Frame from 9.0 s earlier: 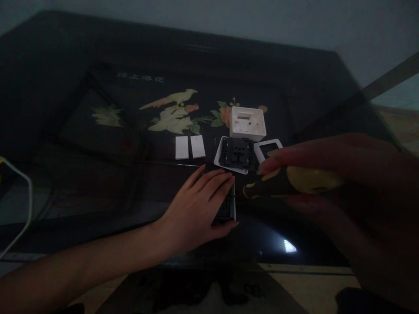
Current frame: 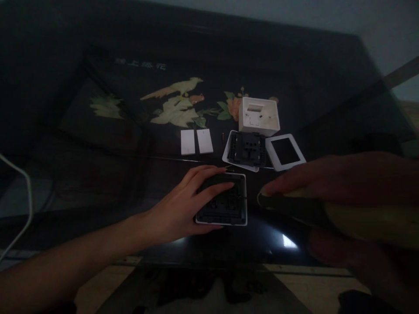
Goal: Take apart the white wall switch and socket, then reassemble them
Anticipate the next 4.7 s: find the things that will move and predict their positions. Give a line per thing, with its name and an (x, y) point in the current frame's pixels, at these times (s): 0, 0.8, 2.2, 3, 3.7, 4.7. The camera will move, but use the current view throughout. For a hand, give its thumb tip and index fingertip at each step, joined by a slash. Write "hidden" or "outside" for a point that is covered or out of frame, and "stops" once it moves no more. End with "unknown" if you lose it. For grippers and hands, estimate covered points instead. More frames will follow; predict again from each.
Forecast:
yellow and black screwdriver: hidden hidden (374, 176) (287, 181) (280, 185) (287, 186)
left hand: (219, 225)/(234, 186) (221, 235)/(234, 186) (200, 177)/(213, 172) (206, 184)/(219, 181) (212, 145)/(218, 143) (219, 130)/(220, 132)

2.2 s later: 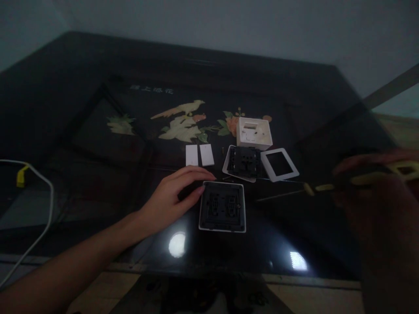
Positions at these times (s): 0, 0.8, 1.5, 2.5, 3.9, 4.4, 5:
yellow and black screwdriver: (340, 183) (278, 191) (273, 195) (277, 195) (270, 193) stops
small metal screw: (223, 150) (223, 150) (223, 150) hidden (211, 192) (213, 198) (212, 194)
left hand: (203, 187)/(214, 182) (208, 192)/(219, 190) (213, 158)/(219, 156) (220, 145)/(220, 147) (209, 194)/(210, 193) (211, 198)/(212, 198) (209, 195)/(211, 195)
right hand: (354, 174)/(365, 166) (290, 195)/(286, 191) (279, 200)/(269, 192) (291, 194)/(284, 189) (219, 236)/(217, 201) (219, 233)/(217, 206) (229, 257)/(223, 198)

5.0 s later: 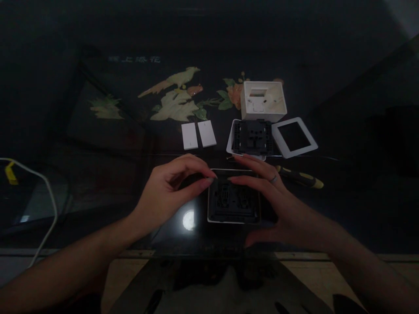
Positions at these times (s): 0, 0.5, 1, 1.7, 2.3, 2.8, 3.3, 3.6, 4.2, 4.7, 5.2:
small metal screw: (215, 179) (215, 181) (213, 180) (213, 183) (213, 177) (212, 176) (211, 172) (212, 175) (217, 187) (220, 194) (223, 195)
left hand: (212, 180)/(213, 180) (213, 182)/(214, 181) (212, 181)/(210, 180) (213, 183)/(215, 180) (211, 181)/(212, 176) (212, 179)/(213, 175) (210, 175)/(209, 171) (211, 177)/(210, 173) (214, 186)/(215, 185) (217, 194)/(222, 195) (217, 196)/(224, 198)
right hand: (239, 242)/(229, 182) (236, 234)/(228, 181) (222, 215)/(212, 194) (217, 224)/(214, 189) (215, 218)/(214, 192) (213, 219)/(217, 196) (270, 199)/(276, 169) (272, 190)/(271, 169) (232, 232)/(226, 179) (236, 228)/(231, 180) (237, 225)/(234, 185)

